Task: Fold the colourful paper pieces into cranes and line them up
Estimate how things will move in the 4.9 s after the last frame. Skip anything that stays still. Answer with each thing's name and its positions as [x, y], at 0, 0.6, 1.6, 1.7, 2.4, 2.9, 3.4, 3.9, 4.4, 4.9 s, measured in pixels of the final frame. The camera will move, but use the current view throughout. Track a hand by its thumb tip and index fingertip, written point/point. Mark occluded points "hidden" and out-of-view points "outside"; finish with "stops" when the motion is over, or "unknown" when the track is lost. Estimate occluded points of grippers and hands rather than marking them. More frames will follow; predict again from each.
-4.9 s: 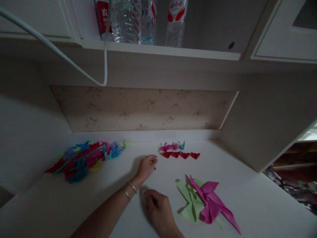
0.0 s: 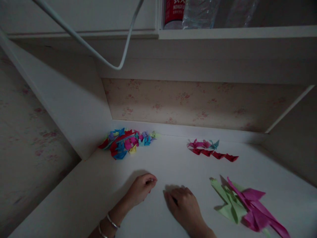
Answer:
blue paper boat: [120, 155] [120, 155] [120, 155] [120, 155] [120, 155] [121, 155] [137, 163] [174, 184] stops
left hand: [156, 181]/[157, 183] [157, 180]/[157, 183] [155, 180]/[156, 183] [147, 176]/[148, 178] [113, 161]/[116, 156] [115, 158]/[117, 157] [129, 166]/[130, 166] [167, 184]/[167, 176] [167, 183]/[164, 179] [165, 181]/[164, 180]
right hand: [168, 192]/[171, 203] [169, 192]/[171, 202] [170, 193]/[172, 203] [170, 192]/[171, 203] [170, 194]/[172, 204] [172, 197]/[174, 207] [171, 197]/[175, 208] [187, 184]/[180, 179] [182, 186]/[179, 190] [182, 186]/[177, 187]

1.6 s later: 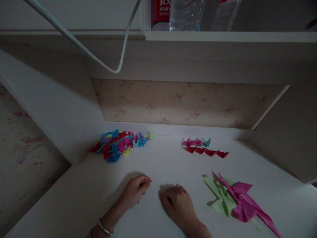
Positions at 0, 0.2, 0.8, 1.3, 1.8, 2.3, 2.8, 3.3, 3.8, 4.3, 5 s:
blue paper boat: [113, 158] [113, 158] [113, 158] [114, 158] [130, 165] [168, 183] [167, 186] stops
left hand: [149, 181]/[151, 183] [141, 178]/[142, 179] [105, 164]/[109, 159] [108, 161]/[110, 160] [122, 169]/[123, 168] [161, 184]/[161, 176] [160, 183]/[158, 180] [159, 181]/[158, 180] [159, 181]/[159, 183] stops
right hand: [164, 192]/[166, 203] [164, 192]/[166, 203] [164, 193]/[166, 204] [166, 197]/[168, 207] [165, 197]/[169, 208] [180, 183]/[174, 178] [175, 185]/[172, 189] [175, 185]/[171, 186] [176, 184]/[172, 183] [176, 185]/[173, 190] [175, 185]/[172, 190]

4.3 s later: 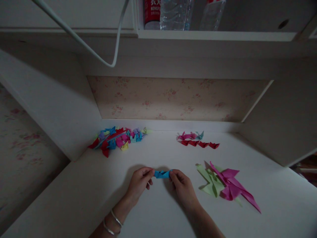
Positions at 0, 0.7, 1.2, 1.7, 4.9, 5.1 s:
blue paper boat: [161, 175] [161, 174] [161, 173] [160, 175] [223, 146] [226, 146]
right hand: [171, 172]/[168, 177] [171, 172]/[168, 178] [170, 172]/[166, 172] [170, 172]/[165, 174] [229, 131]/[226, 137] [196, 153]/[199, 167]

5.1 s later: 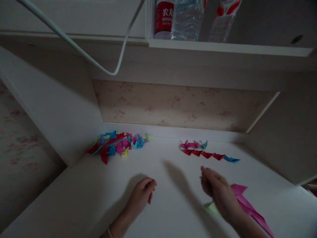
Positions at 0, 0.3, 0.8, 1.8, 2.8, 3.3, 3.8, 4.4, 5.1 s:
yellow paper boat: [125, 153] [125, 153] [125, 153] [126, 152] [169, 183] [170, 181] stops
left hand: [156, 181]/[156, 188] [158, 188]/[159, 195] [158, 185]/[157, 194] [122, 157]/[123, 155] [163, 179]/[161, 178] [166, 184]/[166, 187] [165, 184]/[165, 189] [165, 183]/[165, 186] [165, 183]/[165, 185]
right hand: [202, 168]/[206, 184] [160, 191]/[162, 205] [167, 189]/[168, 205] [171, 182]/[171, 198] [175, 181]/[171, 186] [176, 180]/[171, 184] stops

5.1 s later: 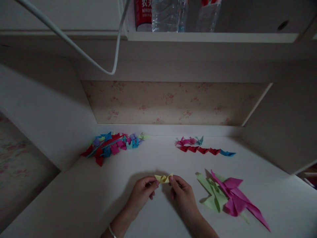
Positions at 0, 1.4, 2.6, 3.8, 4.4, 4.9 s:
yellow paper boat: [163, 178] [197, 155] [189, 154] [186, 155] stops
left hand: [159, 182]/[160, 183] [190, 155]/[189, 159] [182, 155]/[183, 158] [156, 170]/[157, 173] [129, 147]/[130, 141] [126, 145]/[126, 144]
right hand: [171, 177]/[167, 182] [167, 198]/[167, 207] [166, 192]/[166, 201] [162, 187]/[163, 198] [164, 183]/[163, 194] [163, 184]/[164, 195]

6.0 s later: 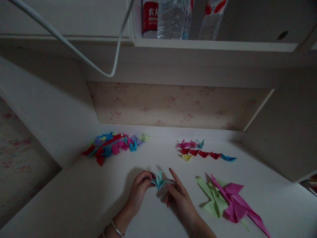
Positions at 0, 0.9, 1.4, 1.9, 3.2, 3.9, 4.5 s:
light blue paper crane: [160, 181] [164, 180] [164, 178] [164, 179] [166, 181] [161, 174] [167, 176]
left hand: [153, 180]/[153, 181] [156, 179]/[159, 176] [161, 181]/[162, 180] [161, 181]/[161, 181] [161, 181]/[165, 180] [157, 177]/[161, 177] [164, 188]/[169, 180]
right hand: [169, 183]/[170, 170] [168, 186]/[167, 185] [169, 187]/[168, 183] [169, 187]/[166, 184] [168, 188]/[168, 182] [170, 195]/[168, 192] [168, 185]/[168, 181]

